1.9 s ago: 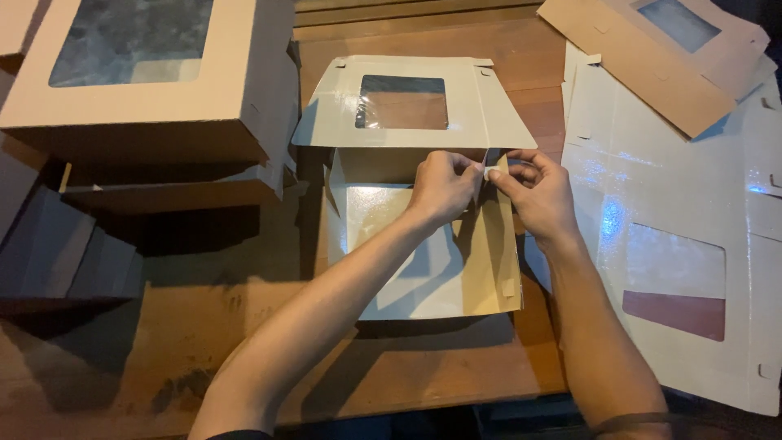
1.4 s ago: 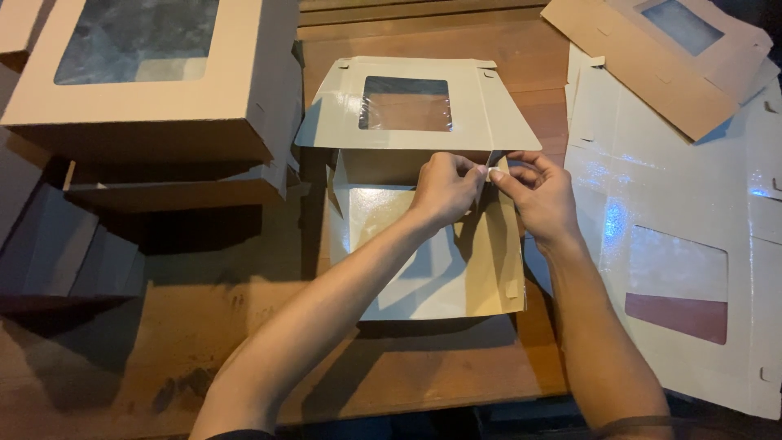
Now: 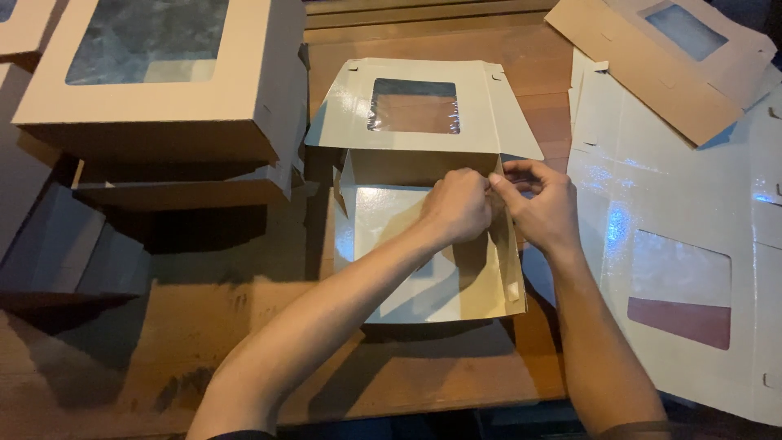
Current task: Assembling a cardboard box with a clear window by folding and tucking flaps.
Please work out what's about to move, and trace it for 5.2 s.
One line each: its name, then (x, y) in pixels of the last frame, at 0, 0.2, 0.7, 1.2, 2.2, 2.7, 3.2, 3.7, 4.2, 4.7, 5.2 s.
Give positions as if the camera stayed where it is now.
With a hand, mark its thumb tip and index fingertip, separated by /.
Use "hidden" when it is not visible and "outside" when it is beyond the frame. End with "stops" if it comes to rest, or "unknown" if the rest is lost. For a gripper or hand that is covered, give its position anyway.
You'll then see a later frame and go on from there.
cardboard box with clear window: (425, 186) (429, 187) (452, 185) (447, 185) (447, 183) (447, 184) stops
left hand: (486, 199)/(487, 199) (474, 187)/(462, 190) (377, 182)/(365, 197) (389, 203)/(378, 200) (382, 211)/(379, 202) (378, 204)/(378, 199) (373, 202)/(381, 205) (372, 209)/(381, 211) (370, 206)/(378, 213) (360, 205)/(371, 201) (378, 219)/(377, 197)
right hand: (494, 178)/(505, 167) (503, 181)/(508, 168) (522, 181)/(523, 159) (441, 214)/(449, 180) (406, 209)/(396, 188) (396, 215)/(387, 186) (395, 215)/(387, 189) (385, 213)/(387, 195) (376, 225)/(377, 203) (380, 228)/(381, 195) (401, 247)/(379, 194)

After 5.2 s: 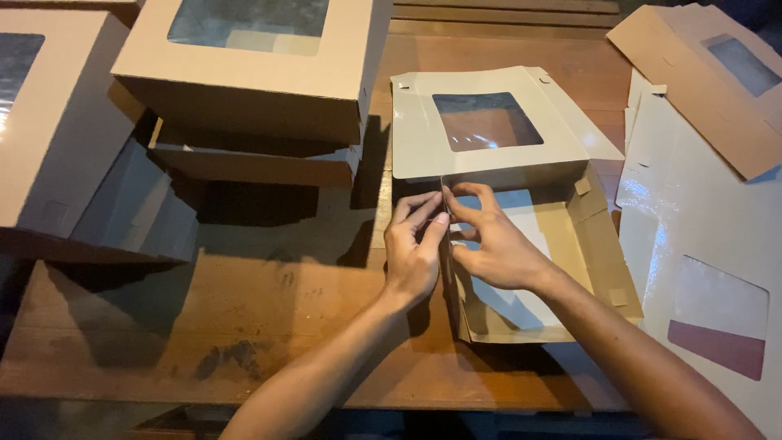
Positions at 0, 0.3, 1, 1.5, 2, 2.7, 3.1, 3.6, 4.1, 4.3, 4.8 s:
cardboard box with clear window: (513, 193) (517, 194) (517, 203) (517, 205) (496, 210) (498, 206) (508, 190) (523, 181) (532, 182) (518, 177) (530, 224)
left hand: (442, 216)/(441, 194) (439, 219)/(433, 188) (459, 210)/(437, 206) (432, 207)/(427, 222) (418, 209)/(409, 219) (412, 208)/(400, 220) (425, 189)/(400, 215) (421, 180)/(386, 141) (416, 181)/(408, 177) (405, 176)/(406, 160) (454, 210)/(412, 158)
right hand: (460, 246)/(442, 191) (457, 257)/(435, 189) (449, 268)/(444, 257) (616, 155)/(618, 143) (595, 171)/(585, 182) (585, 179)/(613, 139) (584, 180)/(630, 154) (605, 176)/(640, 161) (628, 172)/(661, 180) (609, 175)/(644, 156) (652, 211)/(703, 170)

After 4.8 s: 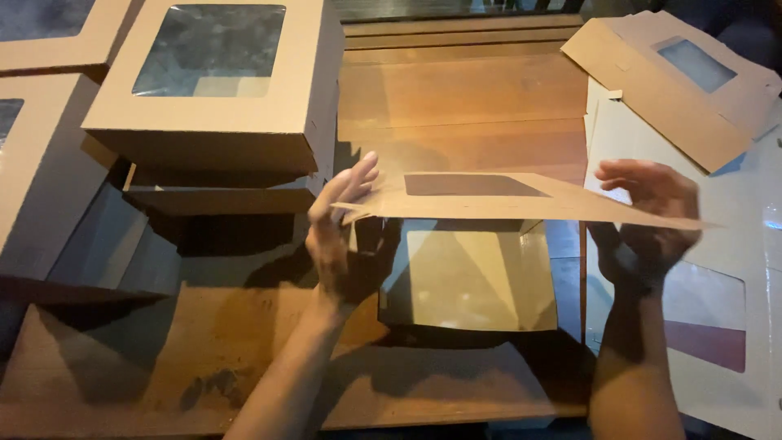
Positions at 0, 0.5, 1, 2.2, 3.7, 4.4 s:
cardboard box with clear window: (474, 232) (477, 231) (476, 229) (483, 226) (472, 177) (461, 184)
left hand: (398, 224)/(351, 180) (374, 215)/(360, 228) (372, 202)/(360, 192) (379, 198)/(384, 187) (415, 210)/(399, 186) (447, 249)/(421, 235)
right hand: (591, 210)/(634, 168) (620, 188)/(677, 220) (641, 198)/(684, 224) (632, 228)/(644, 228) (493, 240)/(492, 235) (480, 248)/(475, 246)

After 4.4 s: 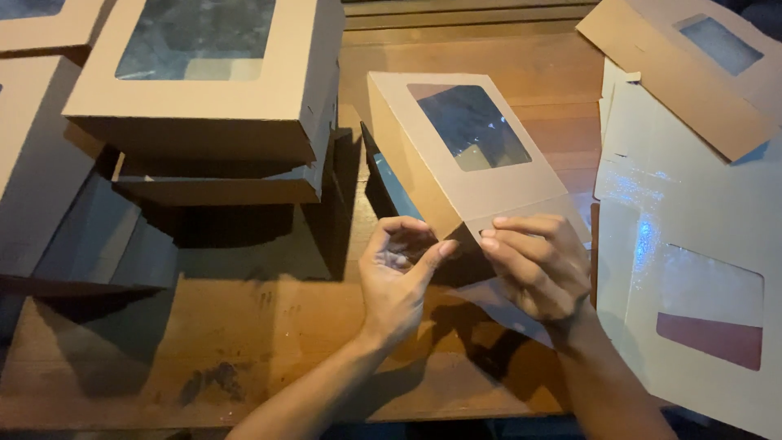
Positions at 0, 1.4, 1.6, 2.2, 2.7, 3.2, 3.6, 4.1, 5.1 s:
left hand: (450, 243)/(423, 227) (460, 252)/(450, 243) (463, 254)/(454, 245) (467, 250)/(453, 249) (469, 254)/(457, 257) (468, 256)/(459, 259) (475, 256)/(466, 256) (466, 249)/(457, 251) (456, 245)/(451, 249)

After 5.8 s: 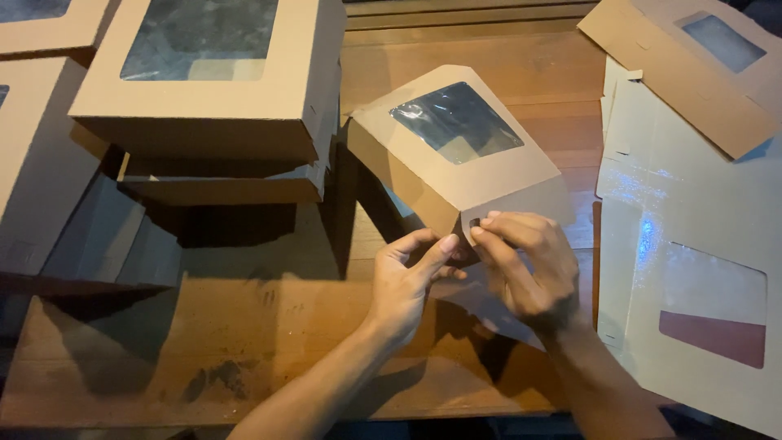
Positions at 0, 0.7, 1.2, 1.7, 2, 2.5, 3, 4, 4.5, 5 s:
cardboard box with clear window: (456, 165) (451, 163) (453, 164) (450, 162) (448, 165) (458, 172) (454, 186) (521, 242) (516, 225) (511, 220)
left hand: (454, 237)/(455, 240) (451, 236)/(453, 242) (454, 236)/(454, 241) (457, 252)/(461, 244) (469, 252)/(449, 234) (473, 261)/(441, 231) (493, 284)/(459, 241) (407, 277)/(399, 262) (405, 237)/(395, 227) (406, 242)/(404, 222)
right hand: (474, 233)/(471, 232) (459, 247)/(464, 233) (476, 241)/(470, 235) (477, 233)/(474, 232) (461, 255)/(463, 241) (458, 257)/(483, 194) (484, 274)/(495, 206) (671, 194)/(697, 166) (693, 200)/(670, 165) (656, 182)/(647, 154)

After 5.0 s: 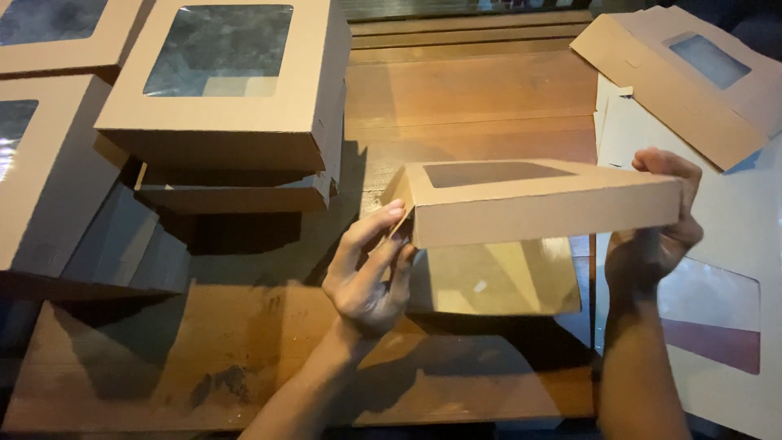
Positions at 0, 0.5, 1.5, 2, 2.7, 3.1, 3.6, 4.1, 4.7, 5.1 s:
cardboard box with clear window: (507, 226) (493, 211) (516, 206) (518, 208) (518, 210) (518, 210) (520, 210) (515, 213) (509, 223) (508, 203)
left hand: (408, 246)/(406, 227) (407, 240)/(406, 234) (459, 261)/(464, 266) (459, 266)/(467, 270) (459, 268)/(475, 268) (458, 274)/(465, 268) (459, 291)/(472, 277) (472, 290)/(471, 283) (399, 199)/(395, 188) (402, 133)/(400, 139)
right hand: (644, 191)/(635, 165) (538, 295)/(586, 310) (487, 259)/(510, 245) (477, 259)/(506, 238) (477, 266)/(528, 227) (489, 284)/(521, 248) (496, 284)/(521, 252) (506, 284)/(538, 250) (646, 275)/(677, 254) (559, 212)/(576, 195)

